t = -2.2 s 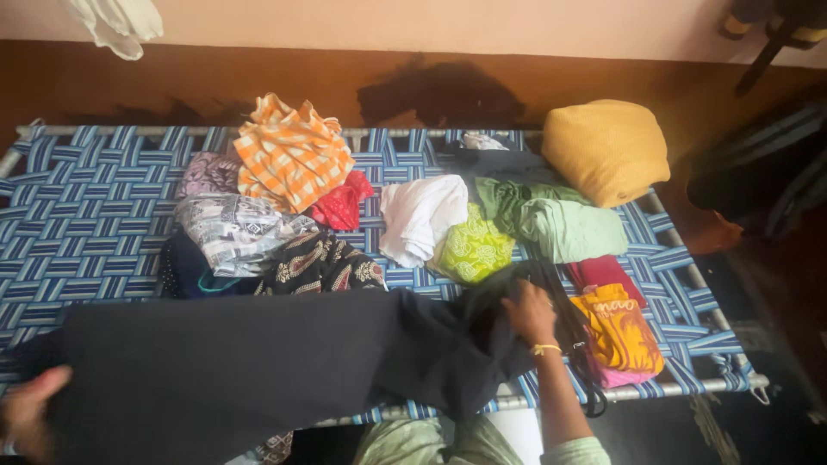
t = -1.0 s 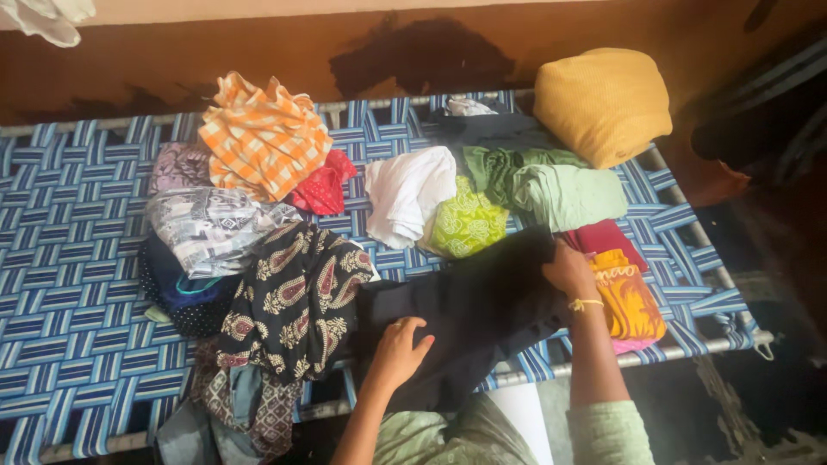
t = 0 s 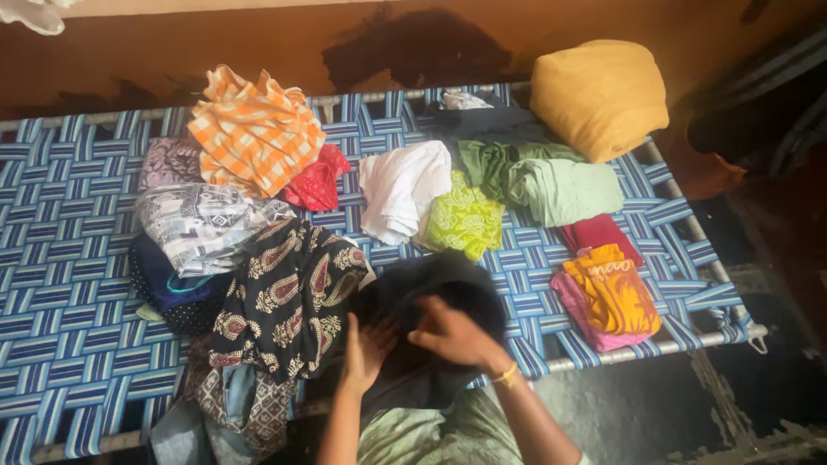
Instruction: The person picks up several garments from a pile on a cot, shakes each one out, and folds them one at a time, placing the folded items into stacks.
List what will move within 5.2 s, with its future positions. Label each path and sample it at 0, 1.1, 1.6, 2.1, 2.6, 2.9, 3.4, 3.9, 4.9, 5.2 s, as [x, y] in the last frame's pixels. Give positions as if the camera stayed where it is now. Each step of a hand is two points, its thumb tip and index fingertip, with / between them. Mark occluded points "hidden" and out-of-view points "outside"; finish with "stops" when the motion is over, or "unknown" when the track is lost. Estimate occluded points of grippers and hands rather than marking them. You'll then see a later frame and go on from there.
black garment: [426, 316] [422, 319] [438, 320] [197, 173] [195, 217] [180, 224] stops
white garment: [403, 189] [403, 189] [403, 189] [403, 189] [403, 189] [403, 189] [403, 191] [401, 216] [423, 220] [442, 209]
left hand: [351, 317]/[381, 311] [395, 328]/[352, 330] [417, 319]/[386, 298] [207, 203]/[107, 218] [247, 262]/[224, 237] [248, 265]/[224, 240] [259, 252]/[233, 230] [429, 277]/[402, 235] [389, 217]/[374, 179] [421, 192]/[395, 154]
right hand: [414, 337]/[422, 302] [393, 356]/[396, 321] [496, 317]/[508, 304] [483, 328]/[494, 311] [484, 320]/[490, 300] [408, 259]/[401, 230] [409, 244]/[408, 226] [440, 257]/[422, 246] [481, 232]/[473, 155] [504, 210]/[460, 198]

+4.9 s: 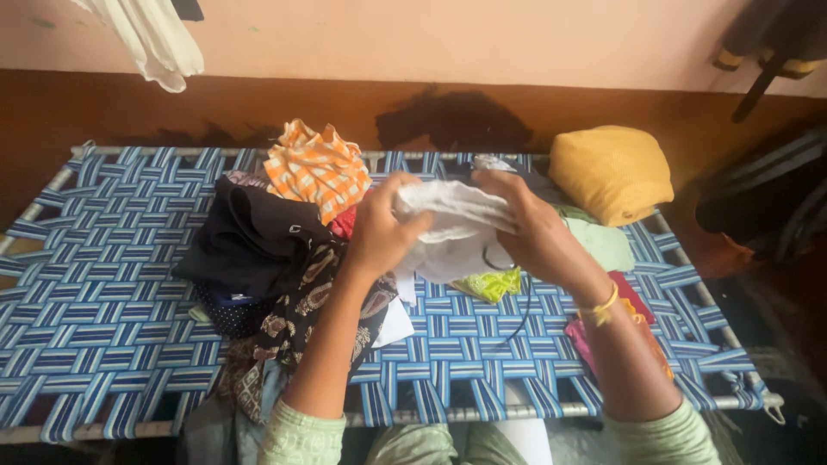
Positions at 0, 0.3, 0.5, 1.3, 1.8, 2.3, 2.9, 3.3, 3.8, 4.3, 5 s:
white garment: [452, 226] [467, 219] [503, 157] [577, 193] [582, 203] [511, 232] [468, 322] [484, 271] [483, 269] [494, 261] [501, 250]
left hand: [427, 216]/[419, 188] [454, 190]/[437, 167] [477, 214]/[447, 151] [419, 246]/[409, 230] [449, 293]/[435, 260] [448, 307]/[443, 297] [467, 330]/[460, 280] [442, 226]/[451, 182] [404, 180]/[385, 166] [509, 217]/[502, 187] [429, 247]/[414, 231]
right hand: [497, 230]/[493, 166] [516, 217]/[482, 206] [572, 169]/[534, 136] [799, 109]/[800, 64] [766, 115]/[777, 61] [549, 97]/[541, 56] [516, 349]/[517, 300] [537, 272]/[549, 237] [593, 244]/[545, 212] [518, 146]/[514, 141] [572, 275]/[588, 194]

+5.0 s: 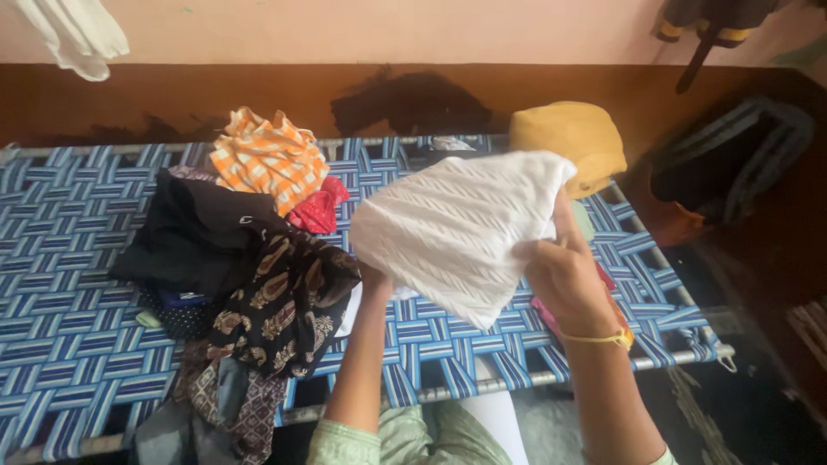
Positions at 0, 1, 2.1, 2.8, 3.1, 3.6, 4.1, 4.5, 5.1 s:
white garment: [459, 232] [213, 206] [220, 214] stops
lime green patterned garment: [454, 236] [454, 236] [454, 236] [454, 236] [454, 236] [453, 264] [445, 320] [442, 316] [437, 295]
left hand: [390, 235]/[373, 219] [150, 233]/[136, 242] [242, 233]/[215, 220] [404, 364]/[389, 345] [403, 366]/[389, 346] [408, 351]/[393, 325] [406, 352]/[390, 326] [402, 353]/[389, 323] [424, 328]/[395, 284]
right hand: [526, 252]/[538, 170] [475, 347]/[486, 323] [480, 352]/[485, 333] [443, 294]/[447, 267] [439, 268]/[437, 245] [456, 292]/[450, 290] [463, 312]/[466, 298] [449, 312]/[490, 285] [455, 302]/[441, 283]

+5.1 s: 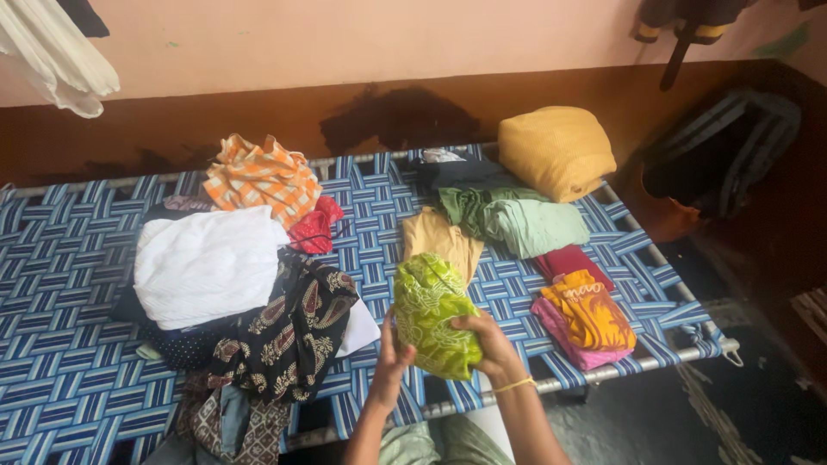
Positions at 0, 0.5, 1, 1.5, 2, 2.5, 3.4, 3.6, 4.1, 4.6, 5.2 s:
lime green patterned garment: [435, 316] [415, 311] [400, 312] [374, 330] [391, 309] [371, 323] [429, 358] [440, 351] [435, 339] [367, 311] [237, 249]
left hand: [425, 353]/[394, 307] [412, 330]/[402, 319] [372, 306]/[376, 291] [361, 325]/[386, 312] [375, 332]/[396, 320] [369, 327]/[385, 313] [408, 359]/[427, 350] [431, 362]/[420, 325] [425, 370]/[426, 353] [375, 331]/[371, 328] [237, 266]/[225, 246]
right hand: [455, 323]/[439, 304] [468, 311]/[465, 284] [429, 319]/[429, 304] [360, 412]/[340, 399] [397, 369]/[397, 339] [396, 386]/[390, 372] [435, 346]/[431, 329] [430, 343]/[435, 330] [450, 304]/[444, 280] [389, 324]/[412, 277] [266, 305]/[254, 260]

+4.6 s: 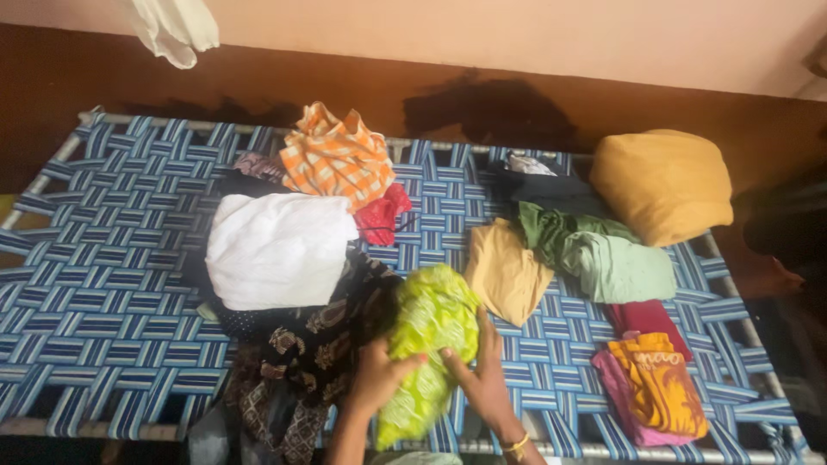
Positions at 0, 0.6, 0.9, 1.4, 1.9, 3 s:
lime green patterned garment: [429, 346] [302, 240] [303, 237] [304, 251] stops
tan garment: [507, 270] [507, 270] [507, 270] [507, 270] [507, 270] [442, 370]
left hand: [429, 360]/[423, 351] [297, 251]/[289, 228] [299, 260]/[290, 238] [300, 265]/[289, 240] [417, 357]/[409, 331] [443, 371]/[403, 315]
right hand: [445, 355]/[479, 309] [318, 296]/[314, 248] [326, 310]/[319, 269] [378, 350]/[363, 321] [491, 315]/[483, 283] [470, 331]/[447, 317]

